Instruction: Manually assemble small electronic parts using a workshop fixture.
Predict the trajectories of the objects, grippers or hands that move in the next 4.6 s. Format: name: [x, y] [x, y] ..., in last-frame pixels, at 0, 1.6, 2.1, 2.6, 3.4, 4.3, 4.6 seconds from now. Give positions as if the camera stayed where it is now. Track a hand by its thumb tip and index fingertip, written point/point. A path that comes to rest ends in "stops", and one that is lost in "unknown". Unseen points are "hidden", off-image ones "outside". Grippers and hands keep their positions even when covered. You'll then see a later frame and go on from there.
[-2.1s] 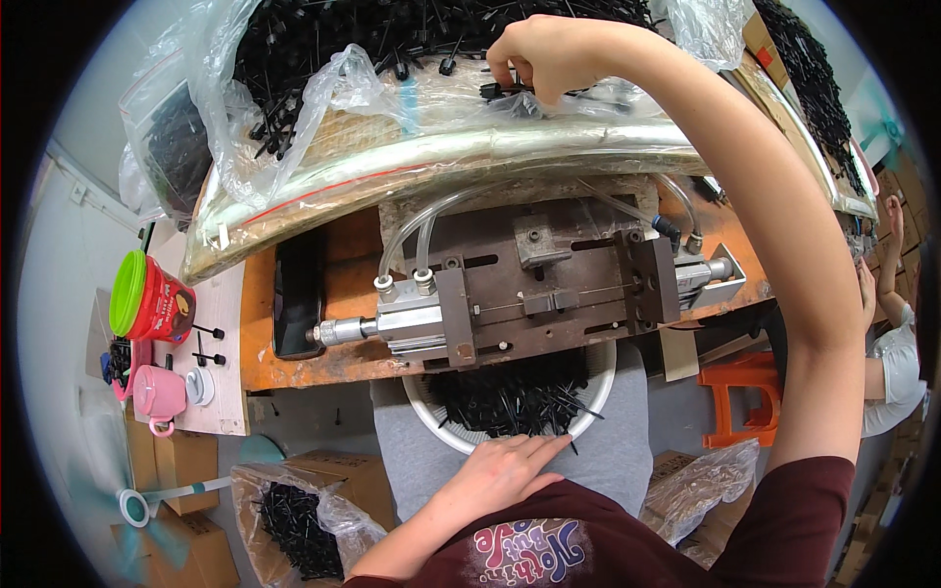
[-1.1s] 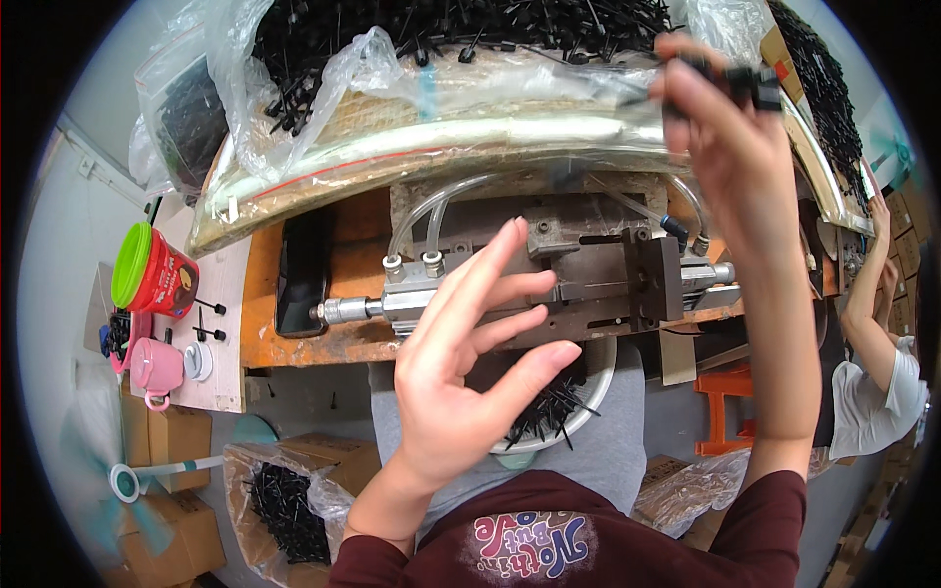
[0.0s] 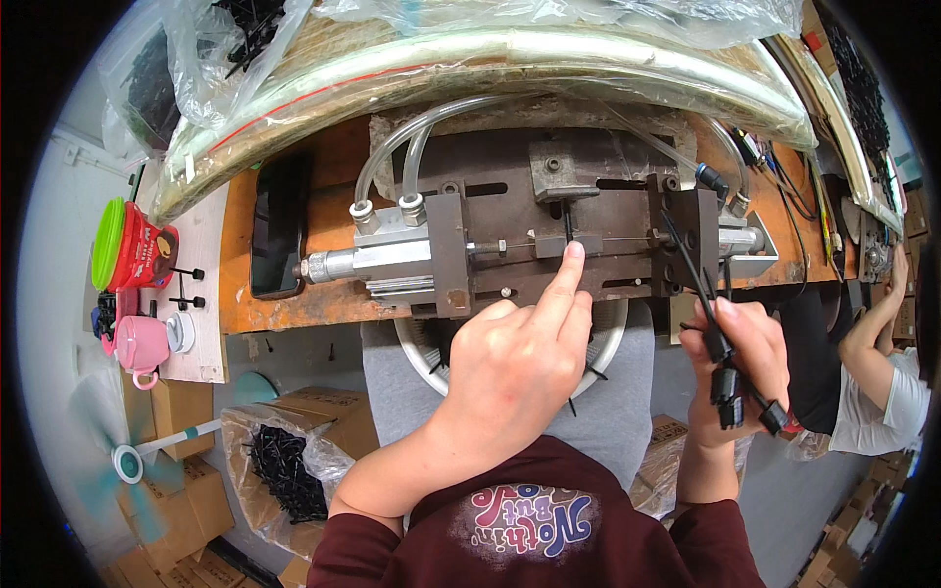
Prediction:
bunch of black plastic stems: [723, 360] [652, 415] [686, 383] [642, 418] [728, 363] hidden hidden
black plastic stem with cap: hidden [616, 320] [569, 237] [574, 289] hidden hidden hidden
black plastic stem with cap: hidden hidden hidden [599, 314] [569, 235] hidden hidden
left hand: [573, 331]/[572, 299] [595, 395]/[606, 353] [570, 332]/[577, 299] [608, 396]/[615, 349] [583, 337]/[583, 299] [585, 339]/[574, 313] [585, 333]/[576, 309]
right hand: [668, 339]/[709, 303] [621, 369]/[623, 331] [642, 330]/[657, 304] [611, 342]/[614, 302] [644, 375]/[652, 336] [632, 8]/outside [607, 10]/[596, 1]

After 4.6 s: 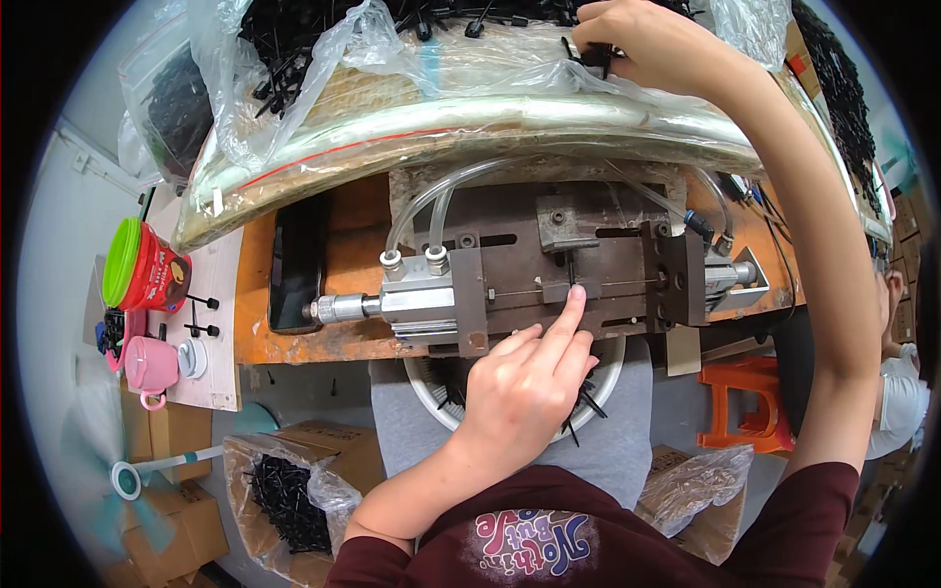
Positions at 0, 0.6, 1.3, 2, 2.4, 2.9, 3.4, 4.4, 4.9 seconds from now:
bunch of black plastic stems: [597, 56] [690, 81] [686, 280] [659, 335] [647, 321] [718, 283] [713, 335] [694, 340] hidden
black plastic stem with cap: hidden hidden hidden hidden [619, 354] [579, 306] [572, 278] hidden hidden
left hand: [587, 364]/[578, 342] [597, 405]/[586, 347] [575, 382]/[573, 351] [613, 401]/[615, 334] [601, 410]/[621, 373] [574, 383]/[579, 356] [574, 365]/[579, 335] [579, 365]/[577, 335] [579, 393]/[586, 357]
right hand: [605, 62]/[595, 53] [710, 43]/[682, 37] [712, 236]/[688, 227] [668, 296]/[658, 282] [641, 307]/[632, 295] [713, 276]/[708, 244] [678, 346]/[695, 323] [688, 332]/[679, 329] [632, 146]/[624, 144]

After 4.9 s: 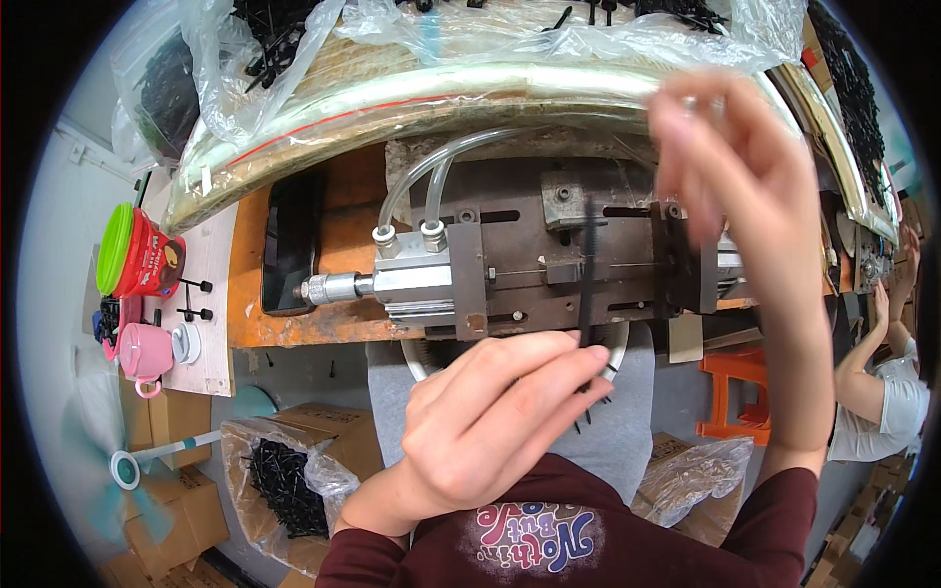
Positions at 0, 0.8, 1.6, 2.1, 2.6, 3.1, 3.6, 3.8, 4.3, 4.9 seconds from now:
black plastic stem with cap: [587, 287] [579, 261] hidden hidden hidden hidden hidden hidden hidden hidden
black plastic stem with cap: hidden [639, 173] [592, 264] [593, 288] [523, 398] [531, 383] hidden hidden hidden hidden
left hand: [585, 387]/[594, 350] [578, 351]/[581, 324] outside outside outside outside [401, 352]/[376, 330] [420, 344]/[391, 312] [437, 365]/[407, 330] unknown
right hand: [650, 121]/[641, 120] [652, 261]/[645, 205] [618, 341]/[608, 321] [597, 349]/[595, 329] [535, 445]/[532, 435] [538, 423]/[536, 409] [565, 402]/[568, 350] [539, 382]/[538, 317] [540, 377]/[554, 308] [537, 410]/[533, 388]

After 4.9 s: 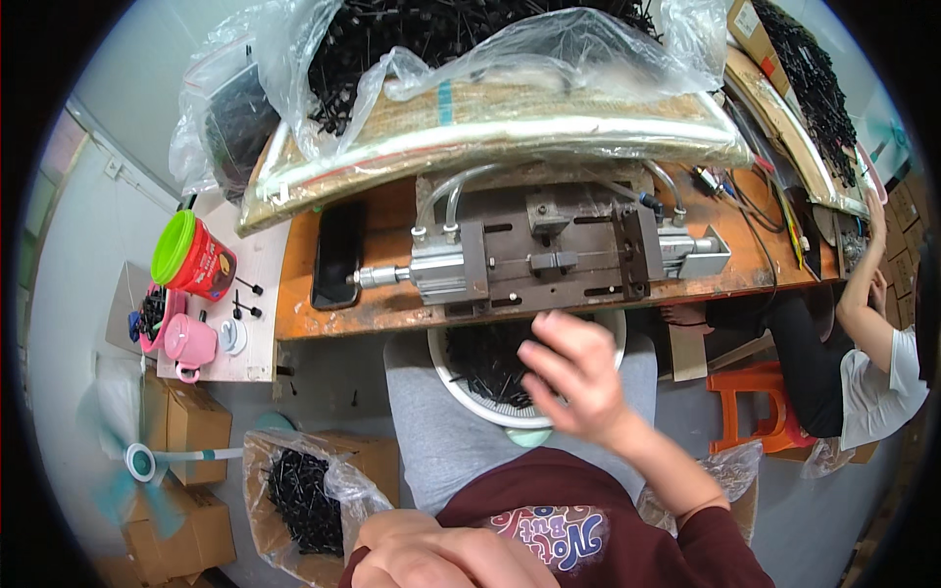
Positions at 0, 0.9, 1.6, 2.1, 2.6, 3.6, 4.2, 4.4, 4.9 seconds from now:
black plastic stem with cap: hidden hidden hidden hidden hidden hidden [473, 124] [544, 222] [559, 261]
black plastic stem with cap: hidden hidden hidden hidden hidden hidden [635, 85] [603, 93] hidden
left hand: outside [480, 106]/[466, 77] [446, 122]/[437, 109] unknown
right hand: [536, 378]/[528, 347] [652, 115]/[625, 106] [460, 35]/outside [472, 40]/outside [494, 47]/[494, 11] [529, 95]/[517, 61] [632, 67]/[626, 55] [615, 98]/[609, 89] [653, 98]/[646, 77]

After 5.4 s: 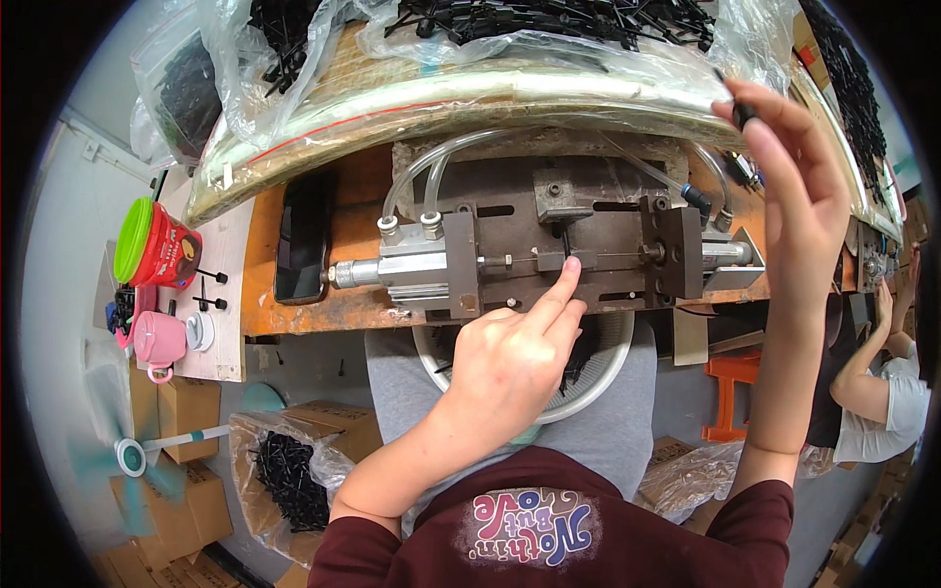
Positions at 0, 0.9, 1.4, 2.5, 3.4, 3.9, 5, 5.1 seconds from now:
black plastic stem with cap: [735, 103] [567, 255] hidden hidden hidden hidden hidden hidden
black plastic stem with cap: hidden [540, 44] [575, 258] hidden hidden hidden hidden hidden
black plastic stem with cap: hidden hidden hidden [621, 288] [566, 256] hidden hidden hidden
black plastic stem with cap: hidden hidden hidden [617, 183] [700, 233] [571, 278] hidden hidden
left hand: [566, 339]/[571, 312] [540, 63]/[533, 35] [570, 355]/[578, 322] [580, 363]/[594, 328] [564, 340]/[564, 316] [491, 8]/outside [561, 352]/[565, 325] [560, 353]/[563, 328]
right hand: [751, 134]/[739, 91] [582, 341]/[577, 314] [621, 45]/[611, 15] [641, 262]/[630, 213] [663, 299]/[680, 235] [583, 344]/[587, 321] [500, 35]/[493, 9] [500, 34]/[494, 9]

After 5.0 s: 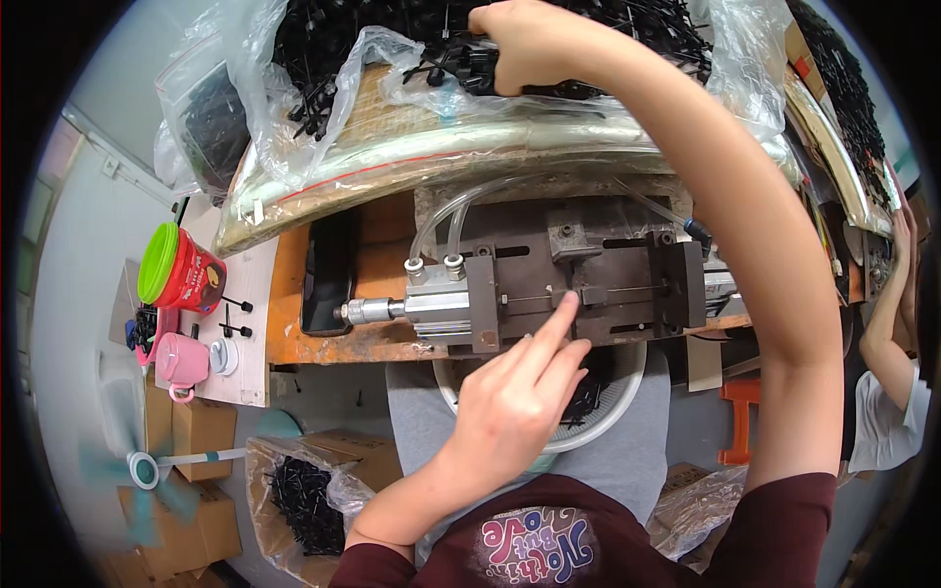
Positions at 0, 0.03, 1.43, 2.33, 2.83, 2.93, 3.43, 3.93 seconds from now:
bunch of black plastic stems: [476, 66] [475, 69] [656, 280] [726, 315] [655, 357] [655, 358] [692, 370] [682, 367]
black plastic stem with cap: hidden hidden hidden [576, 284] [579, 304] [579, 304] hidden hidden
black plastic stem with cap: hidden hidden hidden hidden [630, 397] [624, 398] [569, 320] [577, 285]
left hand: [574, 376]/[577, 350] [573, 377]/[576, 353] [572, 382]/[576, 307] [585, 361]/[583, 336] [620, 445]/[624, 361] [620, 455]/[625, 371] [570, 384]/[577, 351] [587, 377]/[591, 339]
right hand: [511, 74]/[503, 47] [510, 73]/[504, 47] [628, 286]/[614, 259] [677, 312]/[676, 287] [627, 356]/[627, 320] [619, 355]/[622, 323] [655, 334]/[666, 313] [667, 347]/[686, 347]

